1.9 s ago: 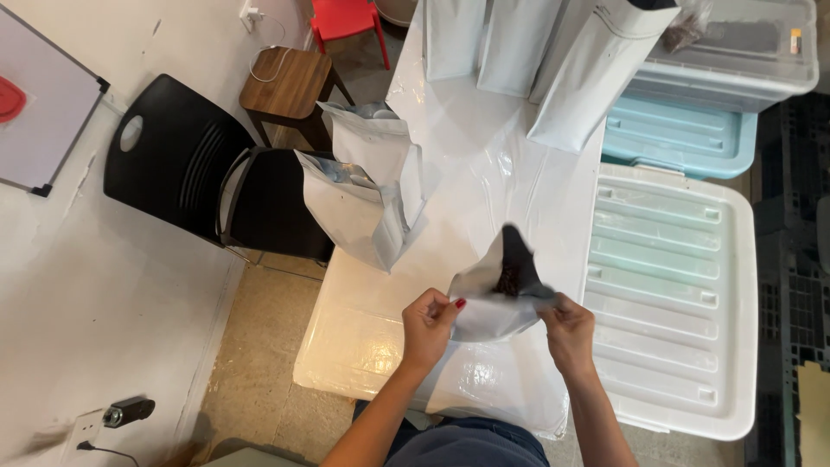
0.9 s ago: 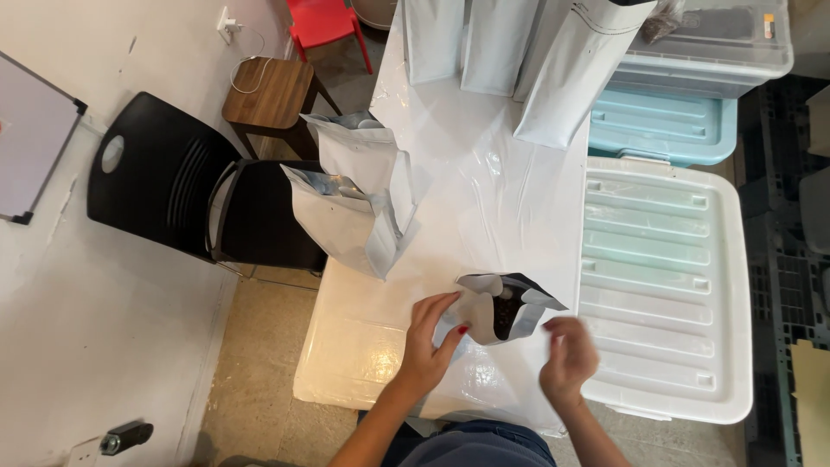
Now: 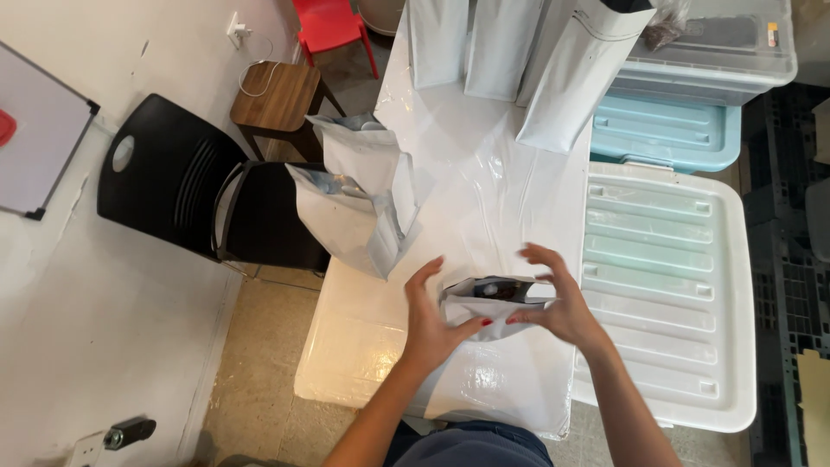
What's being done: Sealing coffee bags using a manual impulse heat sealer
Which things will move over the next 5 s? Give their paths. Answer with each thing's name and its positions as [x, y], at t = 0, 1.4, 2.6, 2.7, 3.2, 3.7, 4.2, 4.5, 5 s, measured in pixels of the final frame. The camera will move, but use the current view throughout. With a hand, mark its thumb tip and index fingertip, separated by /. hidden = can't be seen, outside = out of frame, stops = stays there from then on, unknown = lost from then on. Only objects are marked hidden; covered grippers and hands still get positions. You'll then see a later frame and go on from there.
small white coffee bag: [495, 306] outside outside outside outside outside outside outside outside
left hand: [484, 320]/[442, 277] outside outside outside outside outside outside outside outside
right hand: [509, 319]/[534, 261] outside outside outside outside outside outside outside outside

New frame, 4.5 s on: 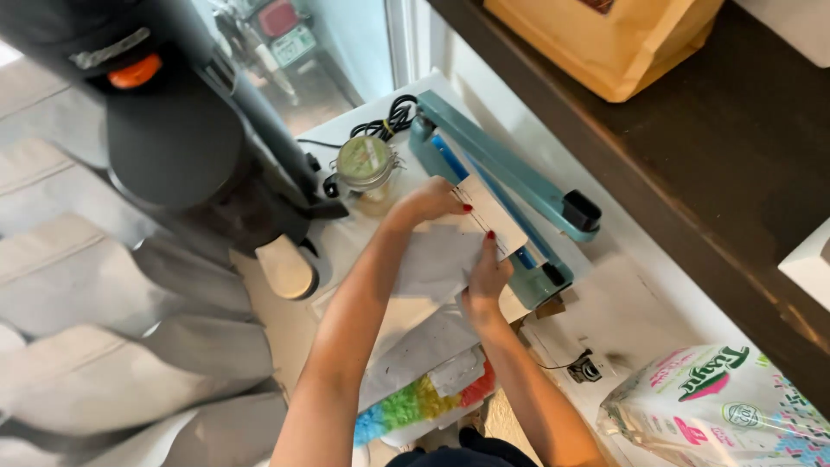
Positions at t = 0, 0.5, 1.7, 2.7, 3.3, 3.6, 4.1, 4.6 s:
small white coffee bag: [447, 249] [446, 245] [448, 251] [440, 249] [441, 253] [449, 250] [440, 248] [418, 266]
teal impulse heat sealer arm: [506, 166] [506, 166] [504, 160] [486, 180] [486, 182] [494, 161] [511, 156] [511, 156]
left hand: [468, 211]/[460, 201] [476, 210]/[465, 207] [487, 208]/[480, 209] [491, 215]/[485, 208] [492, 218]/[482, 206] [485, 214]/[476, 202] [460, 200]/[452, 192] [465, 328]/[440, 274]
right hand: [489, 231]/[478, 241] [497, 224]/[495, 224] [547, 159]/[532, 162] [511, 238]/[539, 201] [513, 238]/[537, 201] [522, 204]/[541, 185] [526, 247]/[531, 234] [421, 295]/[442, 276]

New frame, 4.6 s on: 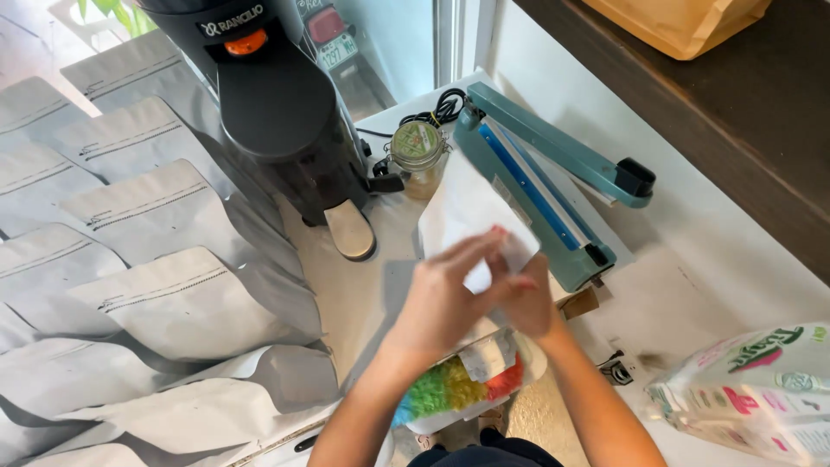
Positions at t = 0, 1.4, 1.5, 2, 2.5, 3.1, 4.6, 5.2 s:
small white coffee bag: [469, 227] [485, 230] [486, 228] [495, 229] [493, 237] [493, 236] [487, 238] [498, 233]
teal impulse heat sealer arm: [555, 143] [555, 143] [555, 143] [555, 143] [547, 137] [538, 145] [524, 165] [555, 134]
left hand: [516, 276]/[495, 226] [496, 187]/[490, 195] [505, 183]/[496, 191] [514, 193]/[507, 197] [513, 193]/[507, 198] [514, 191]/[508, 198] [520, 191]/[509, 197] [505, 185]/[503, 193]
right hand: [469, 257]/[486, 245] [530, 207]/[510, 220] [538, 205]/[520, 219] [535, 222]/[525, 237] [612, 132]/[611, 141] [579, 157]/[573, 151] [551, 216]/[573, 182] [625, 163]/[637, 153]

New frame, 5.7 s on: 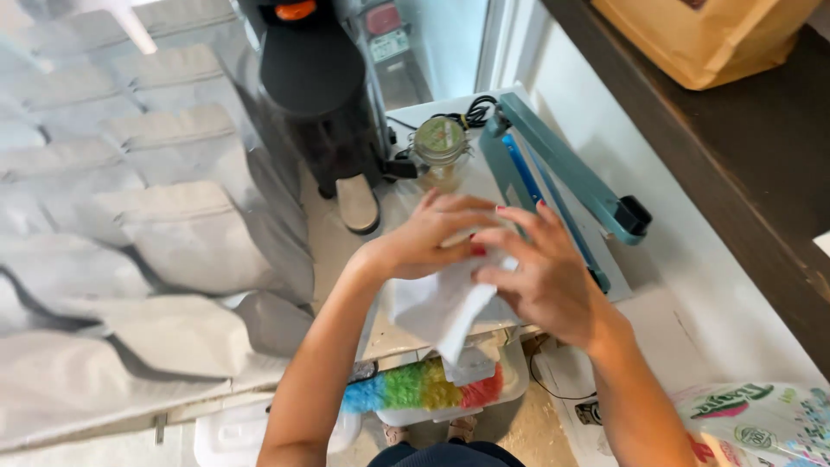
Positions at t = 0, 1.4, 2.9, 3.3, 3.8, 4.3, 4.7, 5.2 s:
small white coffee bag: [447, 288] [414, 286] outside outside outside outside outside outside
left hand: [475, 254]/[491, 237] [365, 262]/[371, 263] outside outside outside outside outside outside
right hand: [481, 278]/[480, 274] [416, 261]/[418, 259] outside outside unknown

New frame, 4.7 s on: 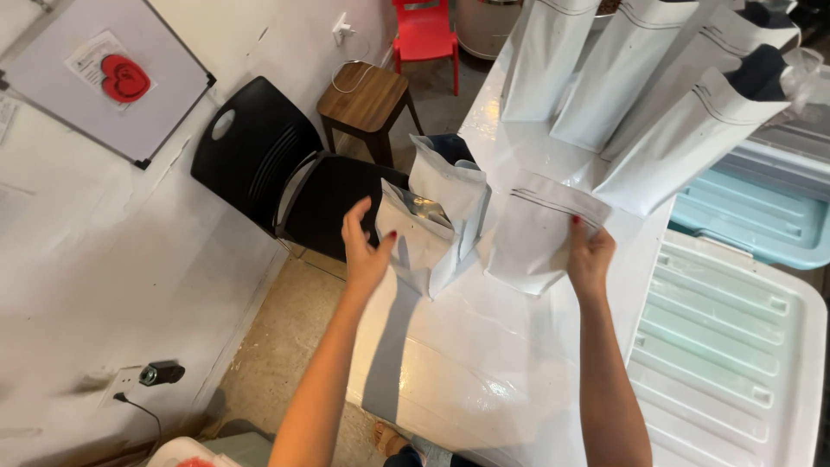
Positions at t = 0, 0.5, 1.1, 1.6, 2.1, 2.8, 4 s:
small white coffee bag: [418, 243] [416, 262] [410, 325] outside outside outside outside
left hand: [396, 236]/[372, 201] [403, 238]/[398, 232] [364, 333]/[363, 331] outside outside outside outside
right hand: [576, 215]/[571, 230] [431, 262]/[439, 248] [400, 319]/[400, 325] outside outside outside outside

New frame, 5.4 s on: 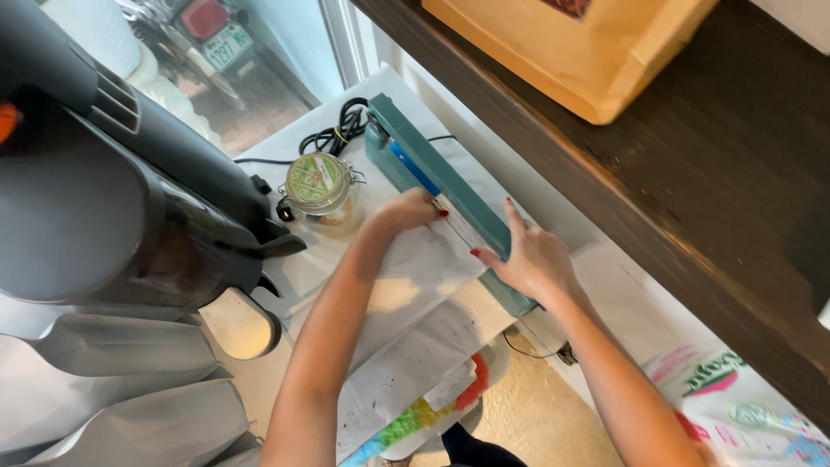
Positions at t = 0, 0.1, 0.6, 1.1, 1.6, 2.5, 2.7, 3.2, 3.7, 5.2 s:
small white coffee bag: [415, 262] [415, 263] [416, 267] [419, 271] [357, 327] [399, 309] [407, 287] [421, 262] [423, 266] [421, 273]
teal impulse heat sealer arm: [447, 188] [450, 191] [447, 188] [457, 171] [472, 172] [472, 172] [472, 172] [472, 172] [472, 172] [449, 188]
left hand: [448, 214]/[442, 211] [450, 217]/[444, 213] [448, 232]/[441, 215] [438, 232]/[430, 222] [374, 367]/[367, 355] [410, 244]/[411, 235] [429, 217]/[432, 223] [445, 205]/[439, 216] [440, 209]/[436, 221] [456, 225]/[446, 222]
right hand: [477, 254]/[508, 204] [478, 254]/[508, 204] [478, 257]/[501, 207] [509, 213]/[529, 161] [359, 418]/[375, 331] [436, 285]/[432, 282] [454, 263]/[440, 260] [471, 233]/[463, 247] [591, 246]/[598, 260] [483, 248]/[505, 212]

